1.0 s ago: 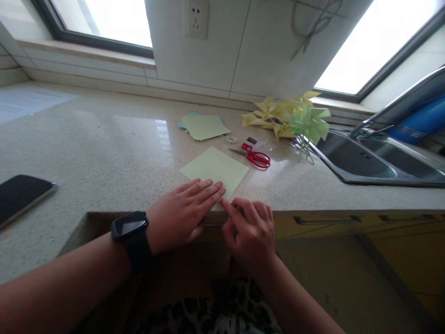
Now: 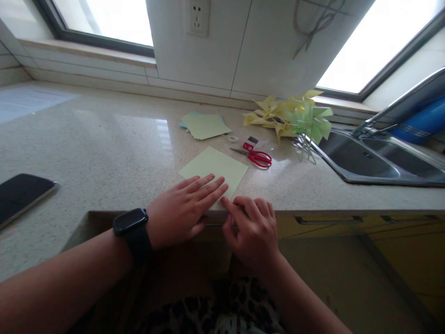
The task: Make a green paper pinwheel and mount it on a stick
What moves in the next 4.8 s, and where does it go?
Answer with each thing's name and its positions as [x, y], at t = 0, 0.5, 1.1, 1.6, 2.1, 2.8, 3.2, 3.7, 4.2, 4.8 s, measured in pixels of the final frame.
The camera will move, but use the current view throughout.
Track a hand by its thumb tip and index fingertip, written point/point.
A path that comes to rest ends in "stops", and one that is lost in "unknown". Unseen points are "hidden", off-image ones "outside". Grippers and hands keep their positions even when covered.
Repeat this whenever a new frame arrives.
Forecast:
light green square paper sheet: [213, 172] [213, 172] [216, 174] [222, 176] [221, 177] [220, 177] [217, 174] stops
right hand: [230, 215]/[223, 200] [228, 212]/[222, 196] [229, 214]/[224, 202] [228, 214]/[226, 213] [229, 214]/[228, 215] [229, 211]/[226, 210] [229, 212]/[226, 211] [229, 216]/[225, 209] [231, 214]/[223, 202] [224, 213]/[222, 193]

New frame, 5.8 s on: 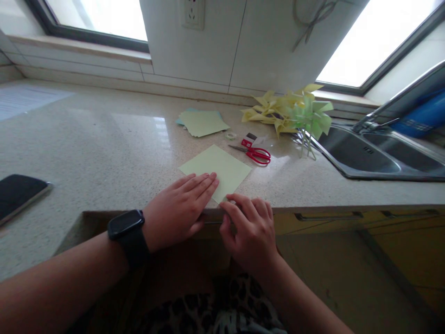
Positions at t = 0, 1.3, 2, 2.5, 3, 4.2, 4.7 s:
right hand: [226, 215]/[220, 207] [225, 214]/[219, 196] [221, 212]/[218, 189] [225, 217]/[220, 202] [226, 220]/[220, 205] [226, 217]/[220, 199] [224, 213]/[218, 192]

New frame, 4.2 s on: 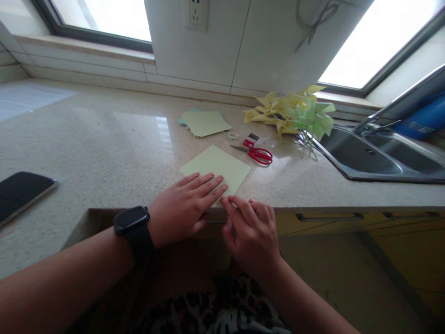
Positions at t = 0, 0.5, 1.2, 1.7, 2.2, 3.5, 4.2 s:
light green square paper sheet: [216, 171] [215, 170] [214, 169] [212, 168] [213, 169] [224, 168] [224, 169]
left hand: [205, 216]/[229, 189] [204, 216]/[223, 184] [204, 215]/[221, 182] [205, 215]/[223, 183] [204, 217]/[225, 185] [210, 216]/[229, 203] [209, 220]/[226, 206]
right hand: [229, 217]/[222, 198] [226, 212]/[221, 191] [224, 212]/[220, 187] [228, 215]/[221, 200] [229, 219]/[223, 205] [240, 196]/[232, 183] [240, 196]/[232, 182]

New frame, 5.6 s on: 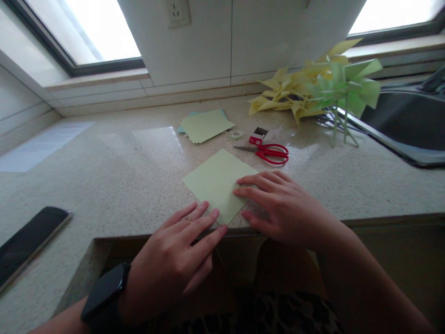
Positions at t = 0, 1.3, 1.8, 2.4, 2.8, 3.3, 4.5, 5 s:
left hand: [209, 247]/[228, 229] [209, 237]/[228, 211] [211, 235]/[229, 208] [209, 236]/[227, 200] [209, 236]/[228, 202] [210, 235]/[226, 219] [210, 233]/[225, 206] [209, 232]/[225, 206]
right hand: [244, 212]/[234, 195] [244, 212]/[234, 195] [245, 220]/[231, 202] [240, 232]/[224, 213] [240, 232]/[224, 214] [241, 233]/[226, 221] [238, 231]/[226, 206] [239, 231]/[225, 213]

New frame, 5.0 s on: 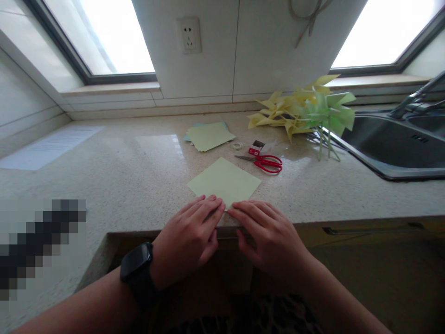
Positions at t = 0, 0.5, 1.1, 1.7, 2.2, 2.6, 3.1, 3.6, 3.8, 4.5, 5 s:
light green square paper sheet: [224, 184] [224, 184] [224, 183] [224, 183] [225, 183] [230, 182] [234, 182] stops
left hand: [213, 230]/[228, 207] [211, 231]/[226, 203] [214, 231]/[227, 198] [224, 238]/[233, 209] [226, 231]/[231, 207] [229, 230]/[233, 206] [232, 231]/[235, 204] [232, 229]/[236, 201] [233, 229]/[236, 202] stops
right hand: [240, 229]/[228, 213] [240, 227]/[228, 210] [236, 227]/[230, 201] [235, 228]/[230, 202] [238, 229]/[230, 200] [262, 203]/[254, 184] [259, 204]/[254, 188] [262, 201]/[257, 184] [257, 214]/[247, 199] [247, 221]/[237, 202] [247, 220]/[238, 203]

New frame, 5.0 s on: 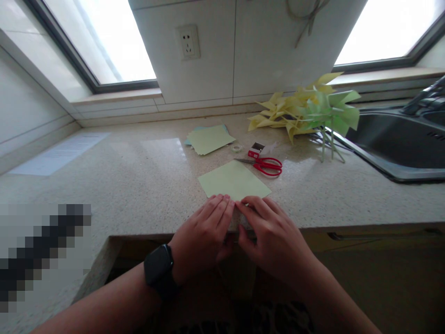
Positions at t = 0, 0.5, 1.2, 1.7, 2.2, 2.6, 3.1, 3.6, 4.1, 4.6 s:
light green square paper sheet: [234, 185] [229, 190] [232, 191] [233, 191] [233, 191] [234, 190] [234, 189] [234, 190] [233, 192] [234, 196]
left hand: [230, 237]/[235, 206] [228, 237]/[237, 212] [227, 234]/[236, 213] [228, 232]/[235, 210] [230, 233]/[237, 211] [228, 234]/[236, 210] [227, 234]/[237, 207] [229, 234]/[238, 209] [229, 236]/[238, 210] [228, 236]/[241, 214]
right hand: [243, 224]/[235, 207] [250, 228]/[237, 215] [251, 230]/[239, 211] [249, 230]/[239, 210] [249, 230]/[239, 214] [250, 231]/[239, 212] [250, 230]/[239, 209] [248, 230]/[238, 207] [248, 231]/[240, 211] [253, 232]/[243, 212]

